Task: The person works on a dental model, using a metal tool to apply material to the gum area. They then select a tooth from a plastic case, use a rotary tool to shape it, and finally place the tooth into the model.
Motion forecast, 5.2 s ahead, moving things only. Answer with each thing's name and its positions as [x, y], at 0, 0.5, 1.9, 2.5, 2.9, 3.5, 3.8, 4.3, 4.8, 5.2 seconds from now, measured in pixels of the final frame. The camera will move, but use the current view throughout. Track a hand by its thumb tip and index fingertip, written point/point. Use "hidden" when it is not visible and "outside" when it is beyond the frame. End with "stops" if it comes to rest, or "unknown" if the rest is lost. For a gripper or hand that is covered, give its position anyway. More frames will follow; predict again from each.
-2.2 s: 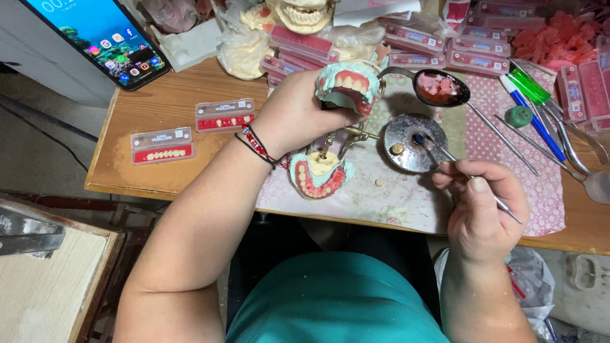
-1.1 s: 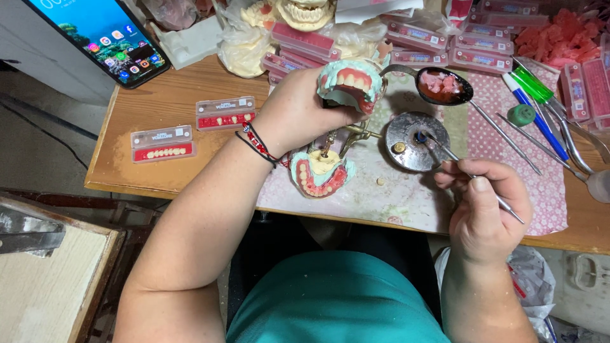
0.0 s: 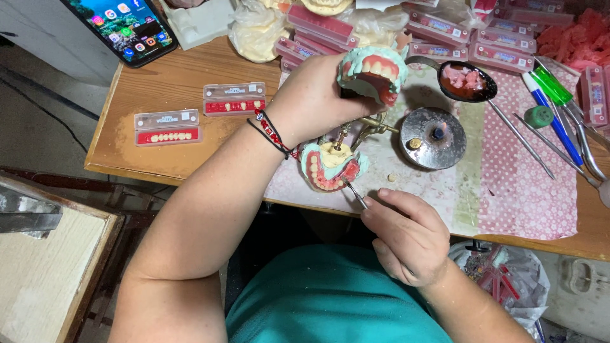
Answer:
metal wax spatula: [376, 219] [377, 217] [397, 220] [541, 138] [541, 142] [396, 219] [398, 223] [483, 192] [552, 146] [509, 173]
right hand: [380, 243]/[366, 216] [379, 234]/[367, 212] [397, 231]/[375, 208] [549, 126]/[528, 119] [555, 135]/[532, 128] [398, 229]/[383, 212] [398, 229]/[383, 216] [478, 198]/[465, 184] [558, 150]/[547, 135] [502, 171]/[503, 167]

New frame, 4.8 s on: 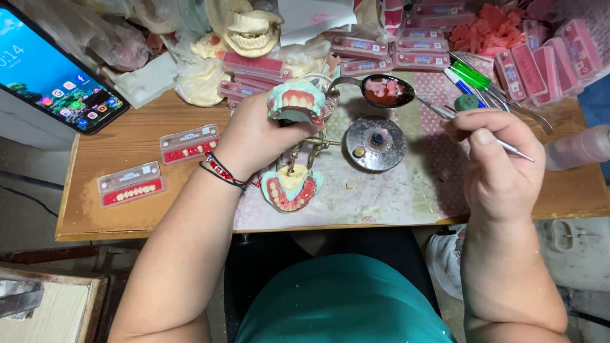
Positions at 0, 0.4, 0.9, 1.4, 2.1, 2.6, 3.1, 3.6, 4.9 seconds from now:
metal wax spatula: [474, 130] [455, 157] [432, 152] stops
small artificial tooth: [349, 185] [349, 185] [349, 183] [327, 188] [293, 195] [294, 195] [295, 195] [293, 194] hidden
left hand: [317, 130]/[315, 111] [314, 129]/[314, 111] [316, 129]/[311, 108] [316, 127]/[313, 108] [324, 124]/[311, 108] stops
right hand: [476, 132]/[467, 121] [448, 157]/[447, 153] [359, 189]/[353, 177] [330, 193]/[328, 185] [309, 200]/[303, 190] [311, 196]/[302, 189] [314, 198]/[302, 189] [308, 202]/[292, 187] [305, 199]/[297, 196]

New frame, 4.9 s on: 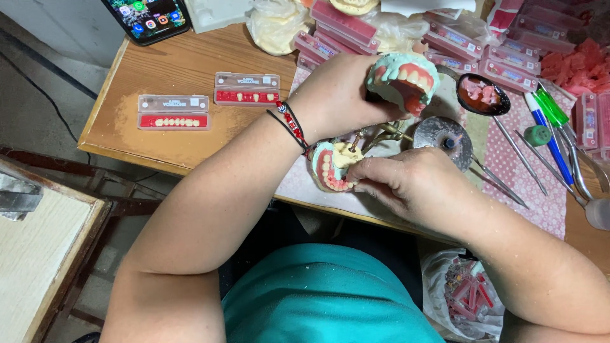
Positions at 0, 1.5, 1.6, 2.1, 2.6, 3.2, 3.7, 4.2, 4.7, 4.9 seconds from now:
clear plastic case with a row of molars: [173, 112] [173, 112] [173, 112] [173, 112] [173, 112] [173, 112] [175, 117] [185, 110] [190, 113] [191, 114]
left hand: [412, 114]/[403, 91] [407, 117]/[403, 87] [406, 117]/[401, 88] [410, 118]/[402, 87] [383, 130]/[385, 68] [187, 68]/[194, 66] [171, 119]/[179, 117] [176, 118]/[173, 128] [181, 116]/[176, 126] [184, 118]/[172, 126]
right hand: [358, 187]/[350, 182] [358, 188]/[349, 183] [358, 188]/[349, 183] [360, 187]/[352, 182] [441, 187]/[469, 191] [412, 244]/[417, 220] [175, 204]/[200, 170] [181, 207]/[203, 170] [185, 209]/[206, 171] [188, 208]/[206, 171]

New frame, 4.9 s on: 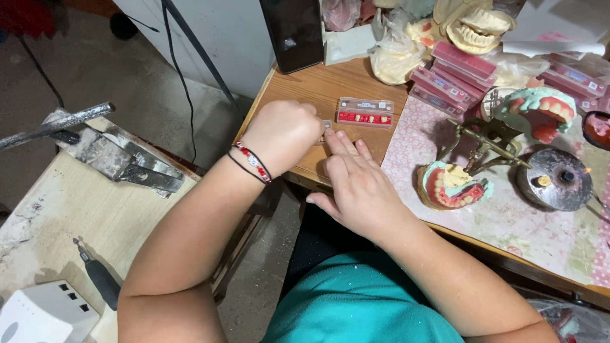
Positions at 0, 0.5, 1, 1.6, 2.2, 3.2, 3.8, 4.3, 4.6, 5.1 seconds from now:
left hand: [314, 130]/[304, 135] [315, 130]/[308, 139] [315, 148]/[313, 136] [314, 144]/[312, 138] [315, 144]/[312, 139] [313, 139]/[307, 145] [314, 137]/[308, 141] [313, 150]/[308, 144] stops
right hand: [310, 203]/[331, 174] [312, 205]/[331, 174] [315, 204]/[331, 173] [318, 206]/[331, 173] [318, 206]/[331, 172] [320, 205]/[331, 171] [320, 205]/[332, 171] [320, 205]/[332, 172] [320, 204]/[332, 171] [326, 183]/[331, 161]

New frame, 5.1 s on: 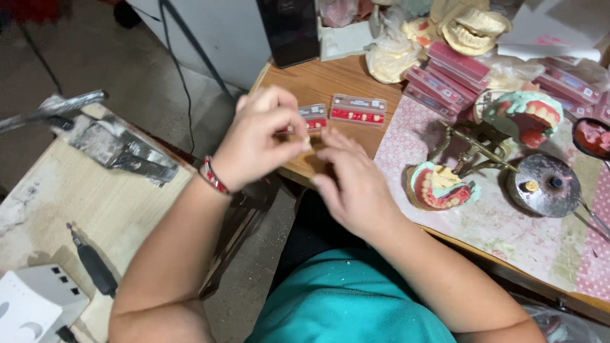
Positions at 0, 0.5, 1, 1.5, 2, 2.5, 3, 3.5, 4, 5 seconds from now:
small artificial tooth: [307, 140] [259, 227] [171, 263] hidden hidden hidden [151, 269] [180, 281] [187, 279] [197, 271]
black rotary handpiece: [94, 266] [94, 266] [94, 266] [70, 269] [184, 243] [201, 235] [191, 252] [196, 273] [207, 266] [215, 261]
left hand: [305, 148]/[300, 137] [254, 236]/[251, 234] [178, 265]/[170, 263] [121, 259]/[123, 257] [165, 288]/[166, 280] [92, 291]/[99, 287] [150, 268]/[151, 266] [184, 276]/[178, 276] [190, 276]/[188, 275] [198, 267]/[195, 267]
right hand: [313, 178]/[318, 156] [267, 223]/[264, 214] [192, 281]/[170, 266] [209, 265]/[194, 252] [180, 244]/[185, 249] [198, 222]/[193, 217] [195, 256]/[188, 240] [191, 290]/[227, 261] [202, 283]/[235, 257] [210, 276]/[239, 252]

